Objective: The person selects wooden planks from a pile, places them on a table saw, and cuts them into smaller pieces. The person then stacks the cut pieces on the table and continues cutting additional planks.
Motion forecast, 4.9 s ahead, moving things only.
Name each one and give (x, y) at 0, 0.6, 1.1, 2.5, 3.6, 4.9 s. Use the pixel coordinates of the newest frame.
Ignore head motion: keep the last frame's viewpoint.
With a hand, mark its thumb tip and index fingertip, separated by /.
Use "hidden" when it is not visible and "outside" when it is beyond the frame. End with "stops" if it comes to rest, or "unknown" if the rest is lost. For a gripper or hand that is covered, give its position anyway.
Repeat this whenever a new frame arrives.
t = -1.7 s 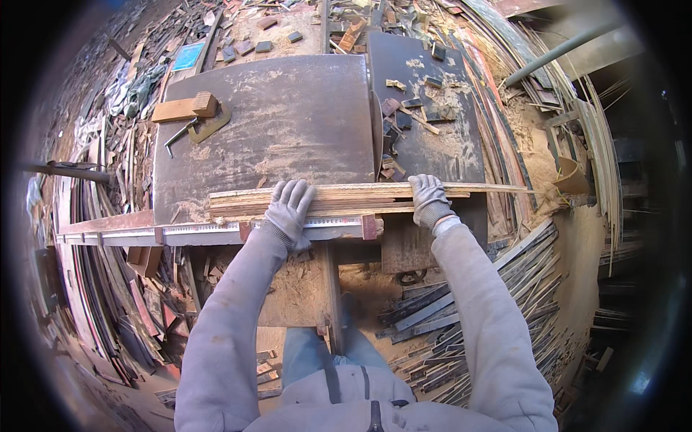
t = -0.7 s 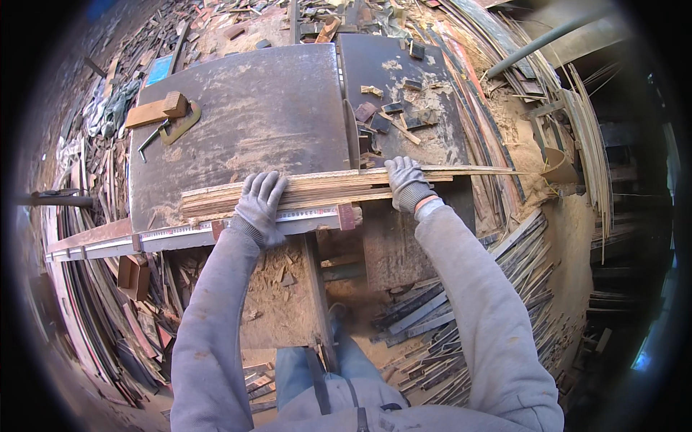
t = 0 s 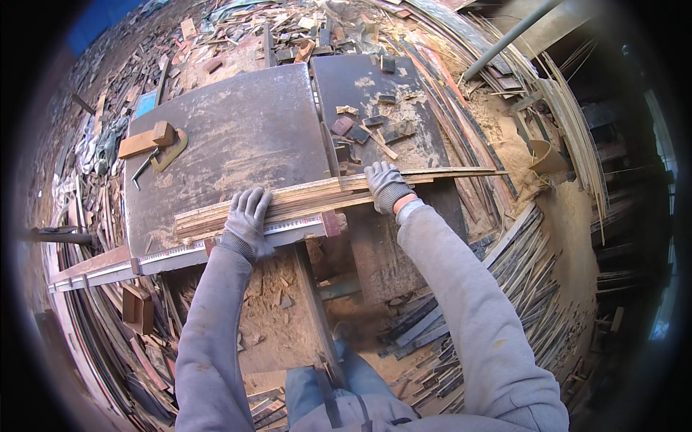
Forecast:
bundle of plywood strips: (276, 205) (264, 208) (280, 251) (283, 319) (298, 315) (296, 310)
sliding saw table with ruler fence: (229, 151) (234, 152) (249, 165) (228, 251) (253, 237) (255, 242)
bunch of plywood offcuts: hidden (399, 220) (410, 211) (405, 213) (405, 232) (447, 215)
left hand: (278, 242)/(271, 190) (277, 239)/(267, 189) (292, 285)/(285, 234) (324, 343)/(313, 306) (324, 347)/(306, 308) (313, 334)/(303, 299)
right hand: (379, 194)/(372, 175) (398, 227)/(390, 211) (426, 220)/(407, 185) (331, 281)/(328, 278) (417, 248)/(401, 206) (462, 241)/(465, 214)

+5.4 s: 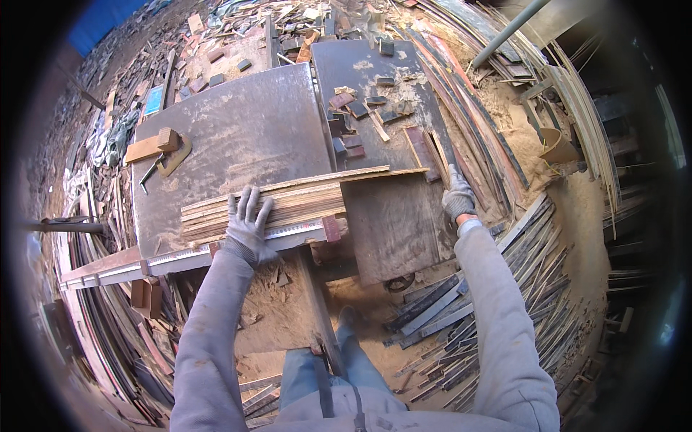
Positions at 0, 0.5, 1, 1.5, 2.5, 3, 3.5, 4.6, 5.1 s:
bundle of plywood strips: (265, 207) (264, 201) (265, 212) (265, 223) (194, 174) stops
sliding saw table with ruler fence: (236, 146) (234, 147) (229, 149) (234, 152) (244, 158) (244, 158) (244, 158) (230, 155) (230, 152)
short red plywood piece: hidden (390, 183) (390, 183) (390, 183) (380, 118) (341, 204) (331, 246) (315, 195) (306, 211)
bunch of plywood offcuts: (432, 154) (447, 187) hidden hidden hidden hidden hidden hidden hidden
left hand: (281, 251)/(269, 196) (281, 247)/(268, 193) (289, 260)/(271, 203) (277, 261)/(267, 190) (247, 188)/(224, 148) (290, 193)/(294, 184) (313, 269)/(296, 220) (296, 234)/(287, 195) (302, 244)/(288, 204)
right hand: (447, 190)/(454, 163) (443, 224)/(459, 201) (369, 242)/(385, 228) (340, 215)/(352, 218) (339, 129)/(369, 129) (364, 196)/(379, 177) (370, 227)/(372, 221) (362, 203)/(361, 197) (382, 139)/(369, 114)

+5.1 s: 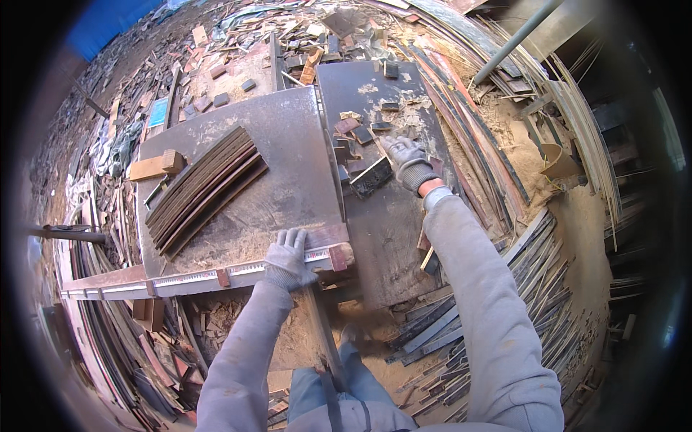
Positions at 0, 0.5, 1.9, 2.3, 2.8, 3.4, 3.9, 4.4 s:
sliding saw table with ruler fence: (243, 175) (244, 177) (242, 190) (242, 188) (239, 183) (318, 194) (473, 175) (406, 163)
short red plywood piece: (319, 235) (319, 254) hidden hidden hidden hidden hidden hidden
short black plywood piece: (371, 177) (353, 122) (322, 253) (316, 231) (316, 224) (451, 275) (543, 306) hidden
left hand: (317, 270)/(303, 230) (319, 290)/(304, 249) (312, 287)/(307, 239) (307, 278)/(304, 227) (307, 276)/(304, 226) (412, 339)/(411, 284) (476, 322)/(490, 260) (470, 333)/(469, 270)
right hand: (396, 165)/(383, 139) (372, 124)/(375, 123) (383, 267)/(387, 263) (381, 337)/(385, 332) (388, 347)/(391, 339) (401, 293)/(394, 282) (596, 296)/(584, 300) (523, 178)/(537, 179)

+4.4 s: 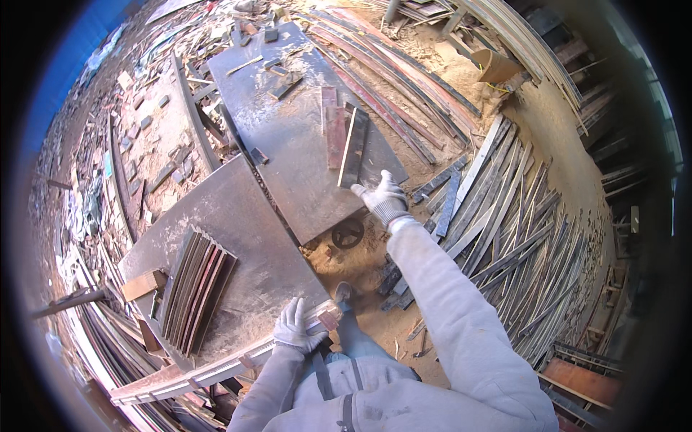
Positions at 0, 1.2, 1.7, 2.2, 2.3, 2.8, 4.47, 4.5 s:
sliding saw table with ruler fence: (222, 265) (220, 268) (218, 272) (221, 273) (222, 272) (224, 277) (224, 286) (224, 286)
black plywood piece with pale edge: (354, 148) (324, 289) (313, 268) (297, 273) (301, 276) (309, 296) hidden hidden
worn red plywood piece: (335, 137) (335, 137) (335, 137) (335, 137) (335, 137) (366, 226) (309, 294) (310, 295)
left hand: (324, 335)/(301, 300) (301, 311)/(291, 300) (294, 303)/(289, 293) (290, 299)/(285, 291) (293, 302)/(286, 293) (296, 313)/(287, 301) (293, 313)/(276, 299) (293, 313)/(276, 298)
right hand: (357, 191)/(391, 172) (354, 283)/(341, 265) (351, 268)/(337, 249) (373, 228)/(378, 210) (382, 234)/(406, 209) (378, 256)/(369, 245) (337, 289)/(322, 286) (334, 291)/(320, 289)

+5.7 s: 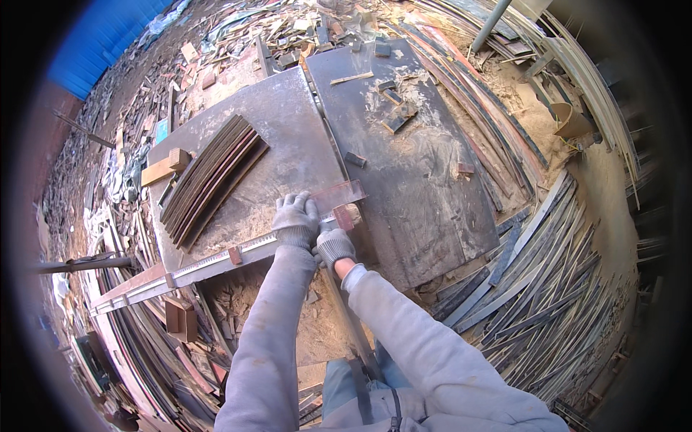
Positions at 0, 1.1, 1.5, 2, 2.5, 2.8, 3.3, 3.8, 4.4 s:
sliding saw table with ruler fence: (251, 162) (428, 125) (252, 96) (335, 95) (329, 94) (326, 94) (322, 94) (326, 73) (326, 73)
worn red plywood piece: (333, 197) (515, 334) hidden hidden hidden hidden hidden hidden hidden
left hand: (310, 200)/(306, 194) (384, 275)/(378, 229) (299, 244)/(261, 200) (348, 209)/(338, 173) (514, 257)/(520, 233) (527, 262)/(528, 240) (350, 188)/(330, 181) (455, 222)/(439, 232) (516, 140)/(507, 140)
right hand: (317, 226)/(317, 242) (512, 334)/(502, 323) (657, 304)/(653, 297) (479, 335)/(476, 329) (406, 409)/(408, 409) (440, 409)/(436, 404) (502, 355)/(495, 357) (576, 230)/(571, 232) (575, 163)/(573, 166)

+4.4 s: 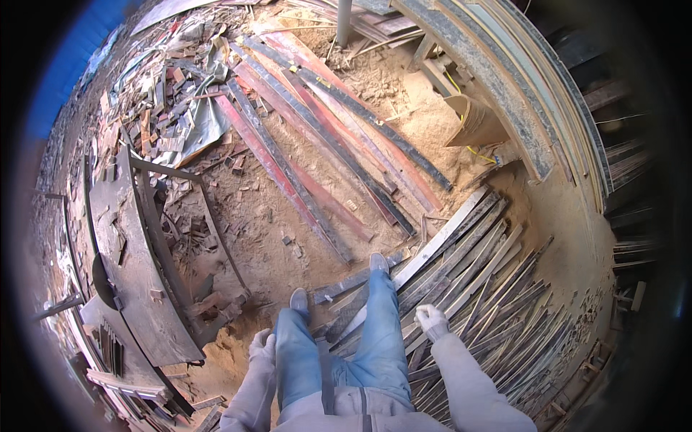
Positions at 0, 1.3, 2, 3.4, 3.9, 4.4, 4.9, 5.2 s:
bunch of long red and grey planks: (283, 173) (295, 194) (286, 185) (383, 121) (385, 106) stops
long black plank with chipped notch: (368, 117) (368, 117) (368, 117) (368, 117) (369, 120) (360, 130) (264, 166) (250, 185)
left hand: (273, 334)/(269, 328) (331, 241)/(332, 230) (336, 237)/(327, 237) (405, 191)/(395, 176) (332, 230)/(326, 228) (346, 232)/(338, 230) (322, 215)/(321, 214) (317, 224)/(299, 224)
right hand: (416, 311)/(415, 310) (340, 248)/(335, 234) (342, 260)/(344, 235) (416, 188)/(425, 171) (421, 177)/(427, 166) (416, 185)/(419, 184) (360, 222)/(367, 207) (375, 219)/(387, 201)

